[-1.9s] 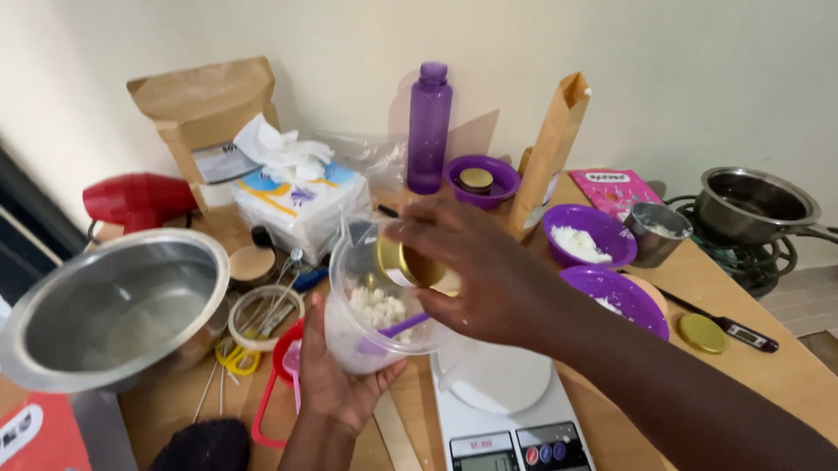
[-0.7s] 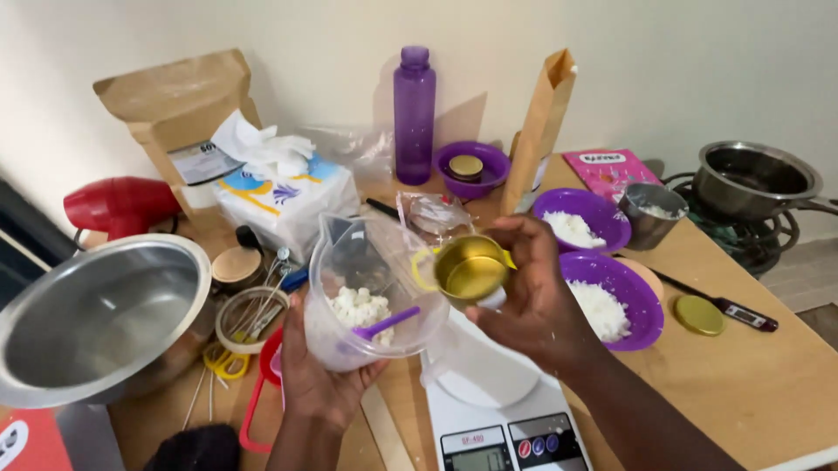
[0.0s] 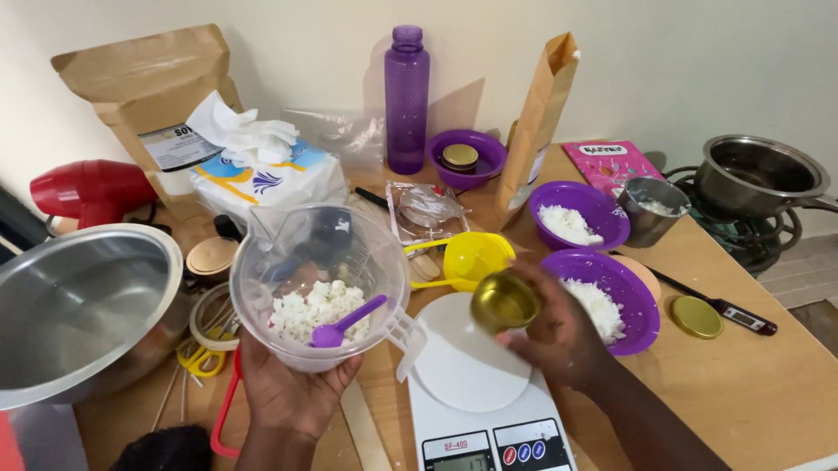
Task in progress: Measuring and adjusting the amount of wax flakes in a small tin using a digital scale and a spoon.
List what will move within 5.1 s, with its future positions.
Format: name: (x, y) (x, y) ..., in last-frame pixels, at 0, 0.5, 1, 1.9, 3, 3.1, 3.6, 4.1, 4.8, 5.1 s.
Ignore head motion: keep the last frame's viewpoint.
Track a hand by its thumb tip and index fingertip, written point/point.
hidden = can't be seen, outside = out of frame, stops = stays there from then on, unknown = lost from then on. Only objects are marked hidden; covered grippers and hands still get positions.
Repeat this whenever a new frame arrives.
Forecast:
clear plastic measuring jug with wax flakes: (319, 285) (326, 286) (340, 286) (352, 289) (348, 288) (350, 289) (353, 287) (368, 293) (342, 292) (343, 297)
small gold tin: (505, 302) (473, 327) (455, 354) stops
purple measuring spoon: (344, 323) (349, 325) (356, 323) (364, 328) (361, 325) (362, 325) (364, 323) (367, 329) (329, 301) (348, 274)
left hand: (253, 311)/(308, 285) (257, 308)/(312, 279) (263, 303)/(317, 284) (268, 304)/(322, 280) (258, 306)/(317, 289) (260, 305)/(316, 289) (259, 304)/(318, 287) (269, 302)/(325, 274) (245, 301)/(302, 275) (251, 302)/(304, 281)
right hand: (500, 339)/(511, 267) (479, 364)/(469, 294) (601, 316)/(614, 288) (561, 450)/(538, 442) (538, 448)/(565, 470) (564, 434)/(570, 454) (558, 385)/(540, 345) (497, 344)/(485, 325) (358, 290)/(358, 295) (380, 271)/(353, 273)

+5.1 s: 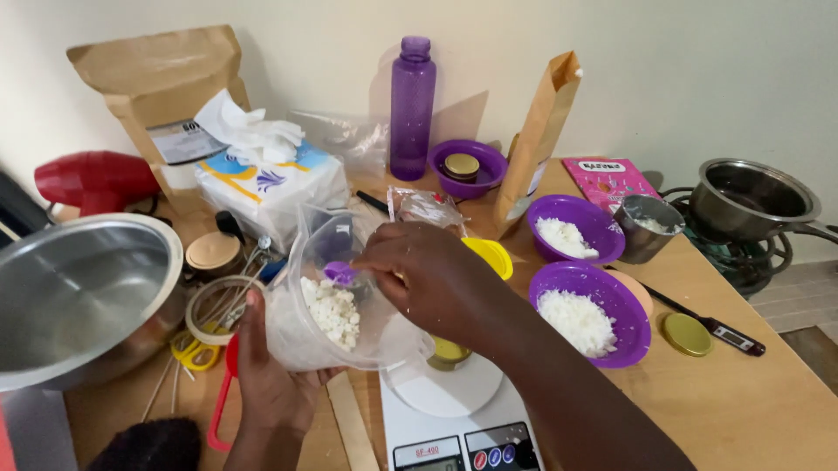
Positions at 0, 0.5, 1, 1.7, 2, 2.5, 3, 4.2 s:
purple measuring spoon: (344, 272) (337, 290) (344, 315) (330, 314) (333, 300) (345, 278) (409, 264) (489, 267)
right hand: (376, 271)/(349, 272) (388, 291)/(368, 303) (370, 299)/(355, 310) (347, 294)/(334, 302) (354, 280)/(340, 287) (376, 256)/(362, 263) (449, 239)/(433, 243) (529, 246)/(513, 245)

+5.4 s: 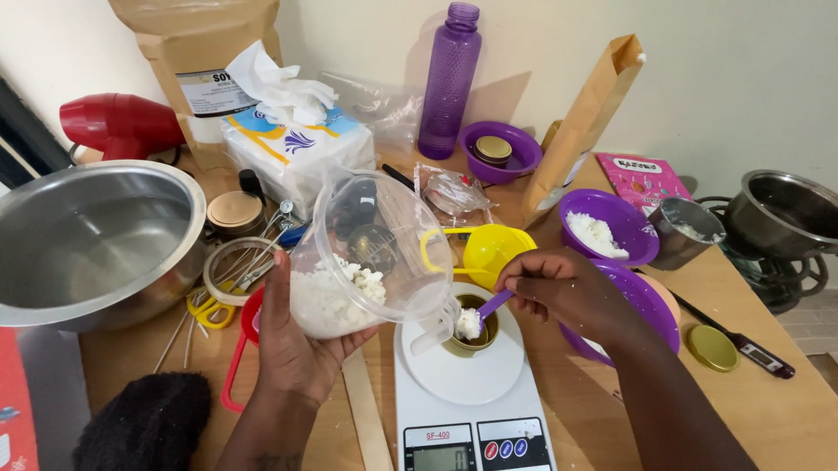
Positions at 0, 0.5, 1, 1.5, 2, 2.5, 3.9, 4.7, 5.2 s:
clear plastic measuring jug with wax flakes: (372, 253) (370, 252) (370, 251) (368, 251) (368, 253) (368, 253) (385, 275) (388, 270) (376, 265)
purple measuring spoon: (488, 307) (486, 306) (483, 314) (479, 311) (485, 301) (491, 296) (377, 258) (364, 290) (379, 259)
left hand: (276, 256)/(319, 245) (275, 258)/(323, 245) (276, 256)/(324, 244) (272, 256)/(318, 246) (274, 257)/(319, 245) (275, 255)/(319, 247) (302, 258)/(347, 250) (304, 257)/(343, 251) (290, 259)/(334, 248)
right hand: (510, 283)/(499, 292) (508, 282)/(497, 290) (493, 279)/(504, 302) (489, 269)/(501, 296) (501, 255)/(506, 278) (508, 250)/(515, 273) (417, 267)/(389, 268) (383, 272)/(377, 288) (407, 244)/(388, 246)

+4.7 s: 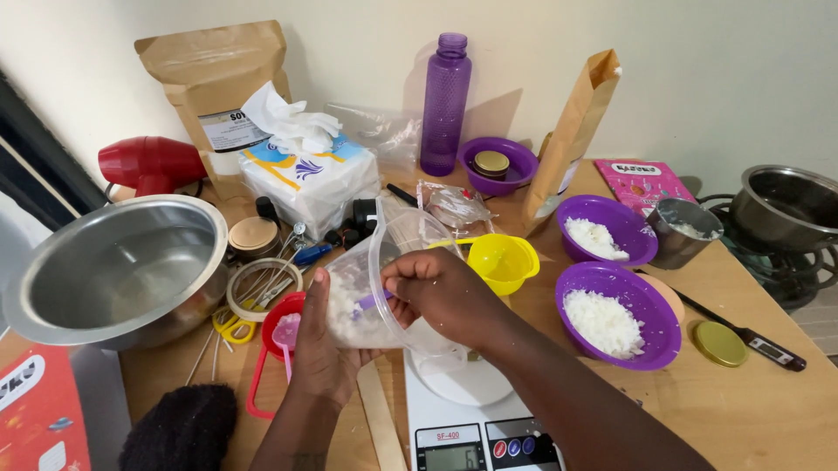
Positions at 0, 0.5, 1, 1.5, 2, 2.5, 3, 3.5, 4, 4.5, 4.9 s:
clear plastic measuring jug with wax flakes: (393, 280) (382, 276) (385, 274) (387, 276) (389, 279) (385, 279) (389, 282) (386, 282) (383, 272) (371, 266) (371, 267)
purple measuring spoon: (372, 300) (384, 271) (407, 259) (384, 263) (378, 282) (391, 269) (389, 301) (379, 284) (420, 259) (514, 269) (497, 309)
left hand: (316, 272)/(352, 265) (304, 273)/(344, 263) (300, 273)/(343, 260) (304, 274)/(343, 262) (312, 273)/(351, 263) (311, 271)/(350, 261) (316, 273)/(348, 267) (309, 273)/(352, 265) (299, 274)/(346, 261) (281, 274)/(333, 255) (280, 273)/(331, 256)
right hand: (388, 282)/(384, 297) (408, 256)/(392, 258) (434, 235)/(422, 245) (423, 263)/(399, 259) (402, 275)/(390, 265) (425, 267)/(418, 273) (409, 288)/(399, 304) (406, 265)/(396, 275) (457, 235)/(444, 244) (556, 249)/(538, 253) (526, 288)/(518, 300)

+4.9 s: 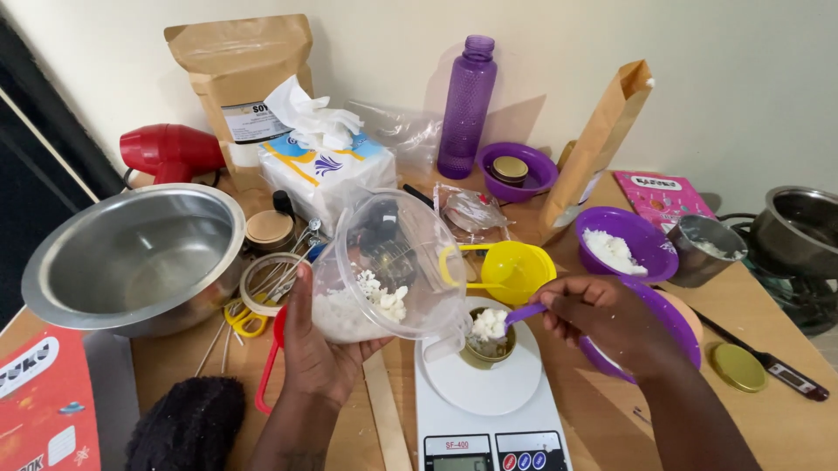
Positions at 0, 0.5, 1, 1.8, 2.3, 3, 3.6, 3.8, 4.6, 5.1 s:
clear plastic measuring jug with wax flakes: (390, 267) (391, 268) (393, 267) (393, 267) (393, 267) (392, 266) (391, 267) (391, 268) (400, 279) (396, 289)
purple measuring spoon: (513, 317) (505, 330) (504, 318) (502, 319) (503, 324) (512, 315) (513, 311) (513, 311) (434, 287) (395, 277)
left hand: (301, 268)/(350, 253) (304, 270)/(346, 255) (306, 268)/(351, 253) (306, 268)/(355, 252) (307, 269)/(352, 253) (305, 266)/(348, 253) (305, 269)/(348, 254) (305, 269)/(354, 252) (315, 271)/(361, 264) (323, 272)/(358, 258)
right hand: (545, 297)/(535, 309) (531, 298)/(523, 317) (534, 279)/(533, 305) (537, 282)/(527, 303) (535, 283)/(527, 305) (549, 274)/(537, 300) (552, 271)/(541, 296) (551, 273)/(538, 298) (488, 256)/(463, 248) (436, 295)/(408, 296)

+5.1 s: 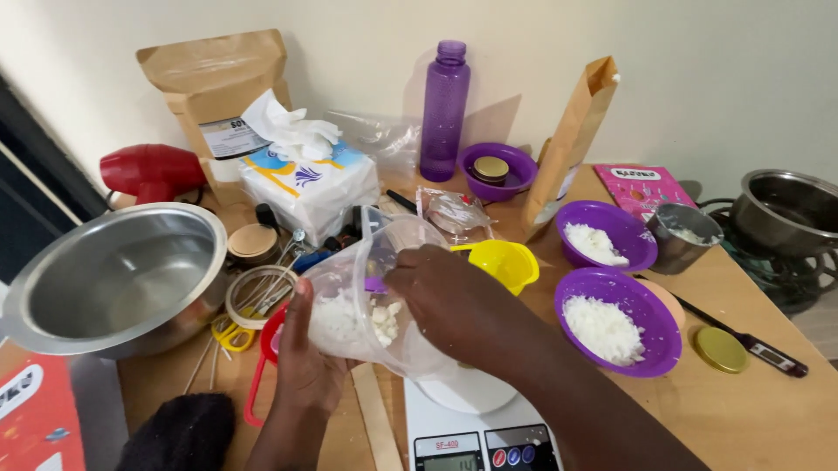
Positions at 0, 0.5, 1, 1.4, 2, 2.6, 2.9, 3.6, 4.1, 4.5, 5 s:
clear plastic measuring jug with wax flakes: (377, 296) (375, 294) (379, 295) (371, 281) (372, 280) (375, 280) (377, 278) (381, 279) (381, 280) (378, 277) (372, 276)
purple measuring spoon: (376, 284) (383, 315) (368, 303) (382, 275) (396, 282) (409, 259) (420, 247) (444, 239) (502, 267) (506, 293) (498, 303)
left hand: (301, 283)/(339, 267) (300, 285)/(332, 267) (300, 285)/(351, 272) (284, 283)/(338, 263) (284, 283)/(340, 263) (283, 282)/(338, 265) (287, 284)/(340, 265) (294, 284)/(336, 271) (293, 268)/(349, 280) (288, 270)/(351, 279) (284, 272)/(343, 277)
right hand: (416, 299)/(389, 302) (407, 313)/(389, 323) (386, 283)/(373, 295) (410, 249)/(405, 259) (423, 229)/(417, 251) (449, 210)/(435, 229) (461, 200)/(448, 219) (491, 193)/(474, 209) (546, 232)/(534, 240) (544, 254)/(533, 264) (528, 263)/(519, 278)

